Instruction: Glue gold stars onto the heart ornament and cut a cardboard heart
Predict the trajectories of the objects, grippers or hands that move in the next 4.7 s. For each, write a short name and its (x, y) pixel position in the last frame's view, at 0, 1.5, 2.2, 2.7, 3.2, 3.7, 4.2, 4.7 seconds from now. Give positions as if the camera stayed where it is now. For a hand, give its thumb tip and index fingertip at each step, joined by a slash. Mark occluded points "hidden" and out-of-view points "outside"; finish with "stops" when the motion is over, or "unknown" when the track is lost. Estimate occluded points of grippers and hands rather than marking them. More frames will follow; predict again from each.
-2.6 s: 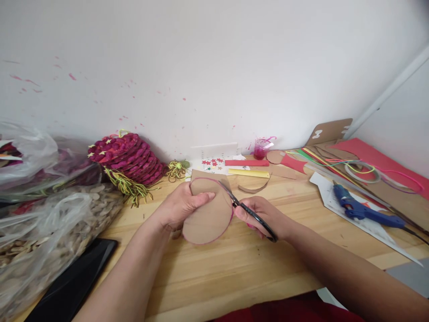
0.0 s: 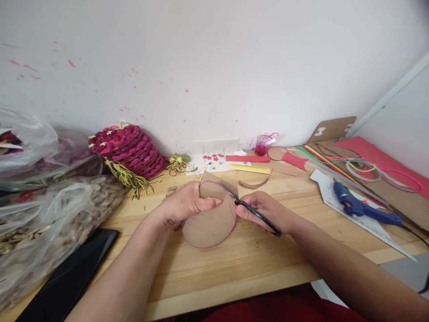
rounded cardboard cutout: (211, 216) (208, 216) (211, 221) (210, 221) (207, 209) (227, 160) (209, 178) (211, 178)
black-handled scissors: (247, 207) (244, 207) (245, 209) (246, 210) (247, 204) (262, 176) (250, 190) (252, 191)
left hand: (224, 202)/(227, 197) (220, 205)/(227, 197) (225, 210)/(231, 202) (223, 212)/(230, 205) (220, 202)/(223, 192) (188, 160)/(202, 164) (227, 182)/(210, 170) (227, 183)/(207, 168)
right hand: (234, 212)/(257, 217) (234, 215)/(255, 216) (233, 220)/(252, 217) (234, 220)/(255, 218) (234, 209)/(254, 213) (252, 171)/(257, 193) (236, 189)/(246, 204) (239, 190)/(249, 204)

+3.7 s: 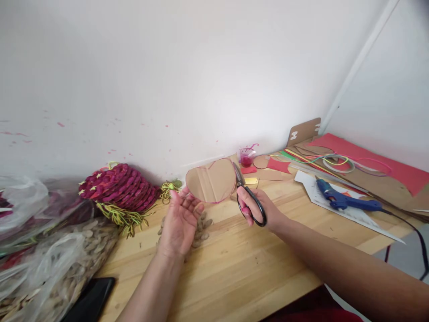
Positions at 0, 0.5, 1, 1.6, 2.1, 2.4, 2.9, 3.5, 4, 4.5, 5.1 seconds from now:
rounded cardboard cutout: (211, 182) (198, 201) (200, 202) (201, 201) (195, 198) (200, 200) (197, 200) (201, 199) (200, 199) (198, 198) (197, 196)
black-handled scissors: (245, 191) (238, 206) (240, 207) (240, 206) (240, 202) (243, 203) (241, 201) (244, 202) (244, 203) (242, 205) (242, 206)
left hand: (175, 189)/(189, 190) (214, 203)/(199, 193) (215, 203)/(196, 192) (214, 204)/(199, 191) (207, 200)/(192, 189) (213, 203)/(199, 190) (215, 202)/(202, 192) (213, 202)/(202, 189) (211, 202)/(200, 189) (206, 202)/(195, 188) (203, 198)/(192, 186)
right hand: (235, 189)/(245, 207) (224, 208)/(237, 221) (227, 208)/(240, 220) (227, 207)/(243, 219) (229, 205)/(233, 219) (233, 199)/(235, 218) (234, 197)/(229, 216) (235, 198)/(240, 216) (238, 197)/(244, 216) (232, 205)/(245, 220) (233, 205)/(245, 221)

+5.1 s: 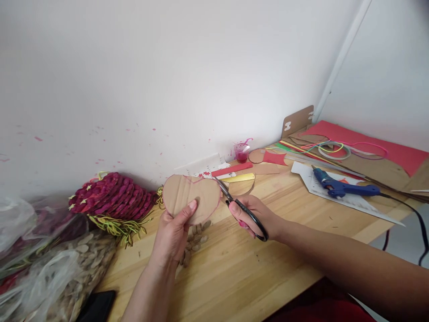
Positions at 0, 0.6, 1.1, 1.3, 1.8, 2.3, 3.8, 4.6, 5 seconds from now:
right hand: (228, 205)/(243, 219) (229, 200)/(241, 216) (229, 205)/(244, 219) (227, 206)/(245, 219) (225, 211)/(246, 218) (224, 214)/(245, 220) stops

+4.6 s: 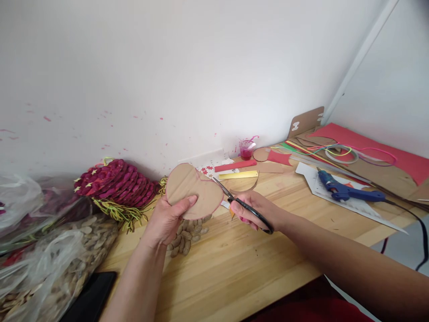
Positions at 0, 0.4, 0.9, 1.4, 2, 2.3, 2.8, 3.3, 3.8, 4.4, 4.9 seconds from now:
left hand: (197, 197)/(188, 178) (197, 197)/(187, 178) (197, 197)/(189, 178) (196, 193)/(191, 182) (197, 194)/(193, 184) (197, 194)/(193, 184) (197, 194)/(193, 183) (196, 194)/(193, 184) stops
right hand: (229, 205)/(244, 217) (227, 207)/(244, 214) (228, 207)/(245, 214) (226, 209)/(244, 215) (225, 210)/(241, 220) (226, 211)/(243, 220) (225, 212)/(243, 220) (224, 211)/(243, 220) (224, 212)/(244, 219) (225, 213)/(246, 220) (226, 220)/(248, 222)

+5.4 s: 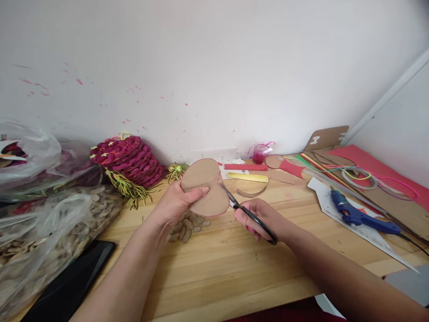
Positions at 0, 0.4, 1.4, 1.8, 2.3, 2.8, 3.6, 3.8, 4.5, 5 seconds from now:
rounded cardboard cutout: (204, 188) (205, 188) (205, 187) (208, 175) (202, 177) (205, 186) (208, 190) (207, 190) (206, 194) (207, 194)
black-handled scissors: (245, 210) (245, 210) (243, 211) (243, 208) (244, 220) (245, 224) (243, 227) (242, 227) (241, 231) (241, 231)
left hand: (211, 188)/(207, 178) (211, 188)/(207, 178) (210, 186)/(206, 178) (211, 183)/(209, 177) (195, 172)/(194, 170) (201, 178)/(199, 175) (207, 182)/(203, 179) (206, 183)/(203, 178) stops
right hand: (233, 214)/(250, 225) (234, 213)/(251, 225) (230, 216)/(247, 222) (229, 213)/(246, 218) (233, 229)/(252, 224) (234, 236)/(251, 228) (231, 238)/(250, 230) (233, 238)/(251, 231) (230, 243)/(250, 234) (229, 243)/(252, 235)

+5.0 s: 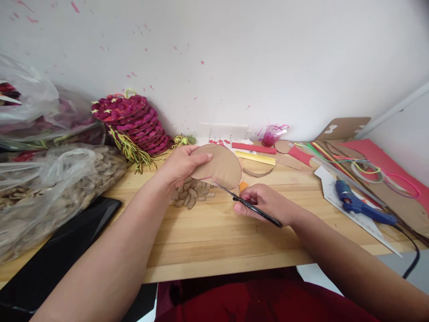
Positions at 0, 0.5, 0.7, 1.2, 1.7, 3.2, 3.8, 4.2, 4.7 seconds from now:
rounded cardboard cutout: (215, 165) (215, 162) (215, 161) (214, 160) (216, 161) (231, 170) (218, 149) (213, 144) (212, 145)
black-handled scissors: (247, 204) (246, 202) (246, 200) (244, 200) (245, 200) (266, 209) (196, 252) (249, 187) (191, 240)
left hand: (215, 156)/(213, 153) (215, 153)/(213, 150) (215, 152)/(212, 150) (214, 151)/(210, 148) (217, 152)/(212, 149) (232, 166)/(226, 162) (215, 149)/(208, 142) (209, 145)/(203, 137) (207, 144)/(202, 138)
right hand: (234, 212)/(256, 208) (233, 210)/(254, 207) (234, 210)/(255, 208) (233, 208)/(255, 208) (233, 208)/(255, 205) (251, 213)/(276, 216) (205, 272)/(214, 249) (248, 189)/(257, 193) (203, 246)/(206, 234)

